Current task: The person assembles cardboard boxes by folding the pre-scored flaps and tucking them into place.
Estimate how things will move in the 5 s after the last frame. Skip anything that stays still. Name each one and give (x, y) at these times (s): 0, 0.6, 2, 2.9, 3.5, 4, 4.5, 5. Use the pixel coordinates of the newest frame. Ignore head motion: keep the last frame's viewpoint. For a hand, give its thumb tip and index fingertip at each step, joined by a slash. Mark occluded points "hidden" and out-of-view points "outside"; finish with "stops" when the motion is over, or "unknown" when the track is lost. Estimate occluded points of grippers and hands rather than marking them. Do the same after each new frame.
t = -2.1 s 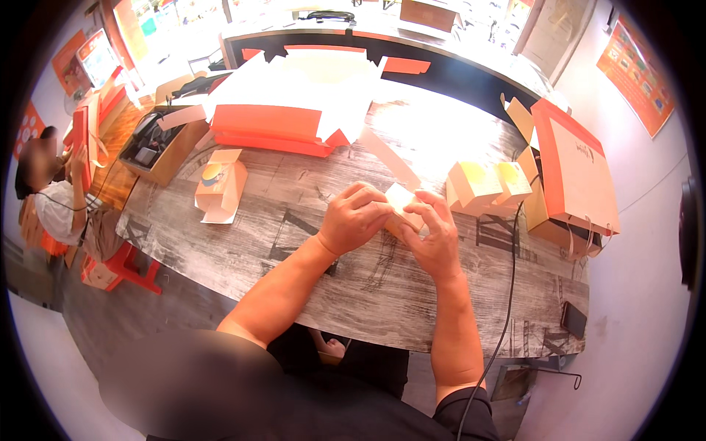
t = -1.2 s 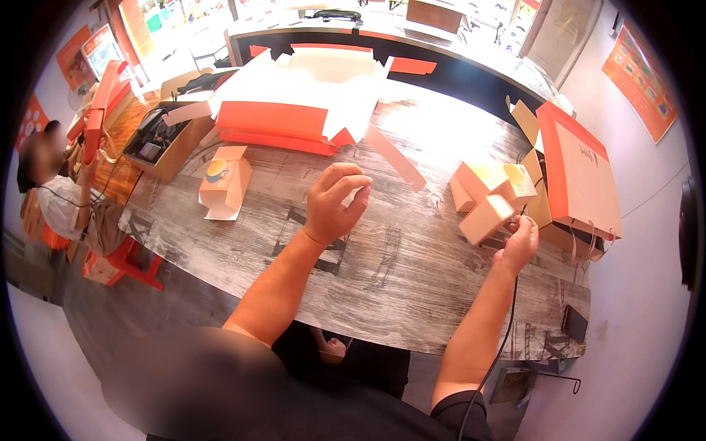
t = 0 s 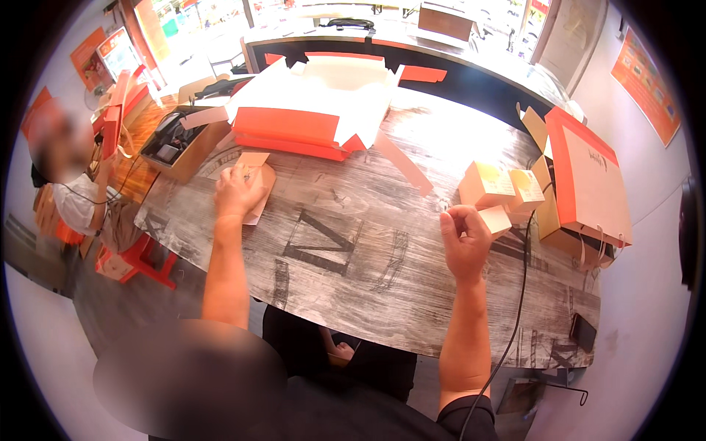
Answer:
small orange and cream cardboard box: (256, 185) (353, 193) (391, 236) (387, 234) (385, 241) stops
left hand: (260, 186)/(242, 166) (310, 195)/(350, 168) (388, 215)/(383, 221) (382, 203)/(392, 194) (387, 217)/(390, 195) stops
right hand: (442, 215)/(448, 219) (409, 231)/(420, 213) (411, 232)/(419, 215) (407, 230)/(423, 211) (415, 229)/(420, 225) stops

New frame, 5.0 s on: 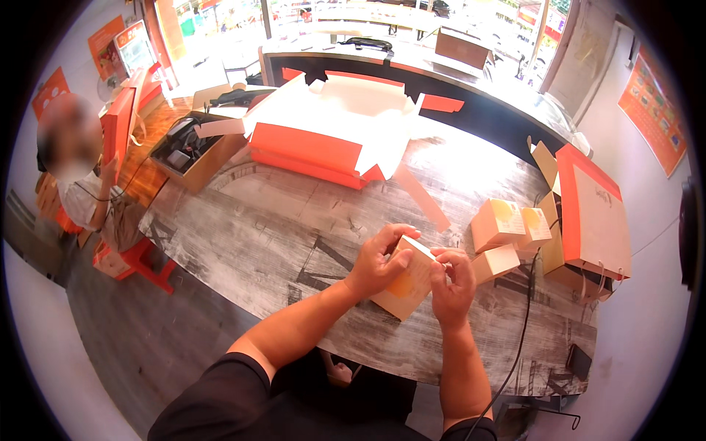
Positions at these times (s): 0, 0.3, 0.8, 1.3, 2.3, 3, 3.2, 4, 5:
small orange and cream cardboard box: (406, 278) (406, 278) (407, 277) (408, 279) (404, 280) (411, 285) (408, 286) (434, 244) (414, 265)
left hand: (406, 253)/(413, 232) (407, 252)/(414, 231) (403, 252)/(415, 233) (410, 250)/(413, 230) (405, 251)/(413, 229) (413, 251)/(421, 246) (409, 251)/(418, 250) (413, 256)/(409, 227) (397, 238)/(400, 245)
right hand: (433, 263)/(438, 261) (434, 263)/(439, 262) (433, 264)/(439, 262) (431, 266)/(438, 263) (429, 268)/(434, 263) (433, 259)/(433, 253) (434, 259)/(429, 253) (466, 248)/(444, 234) (424, 270)/(435, 245)

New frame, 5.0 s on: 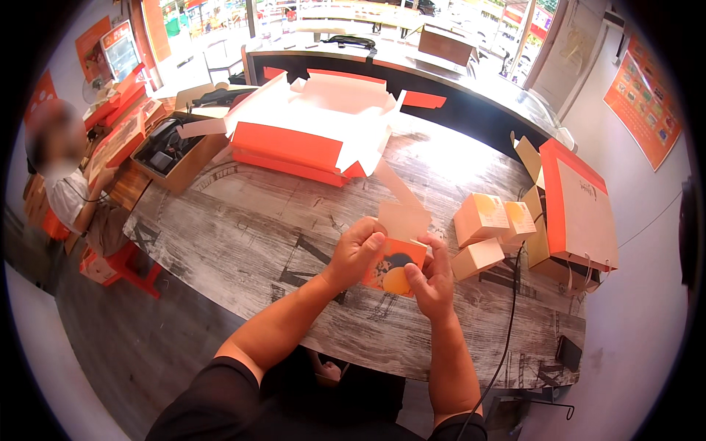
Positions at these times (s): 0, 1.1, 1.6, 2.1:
left hand: (380, 235)/(383, 242) (390, 238)/(391, 229) (391, 242)/(395, 233) (384, 233)/(396, 237)

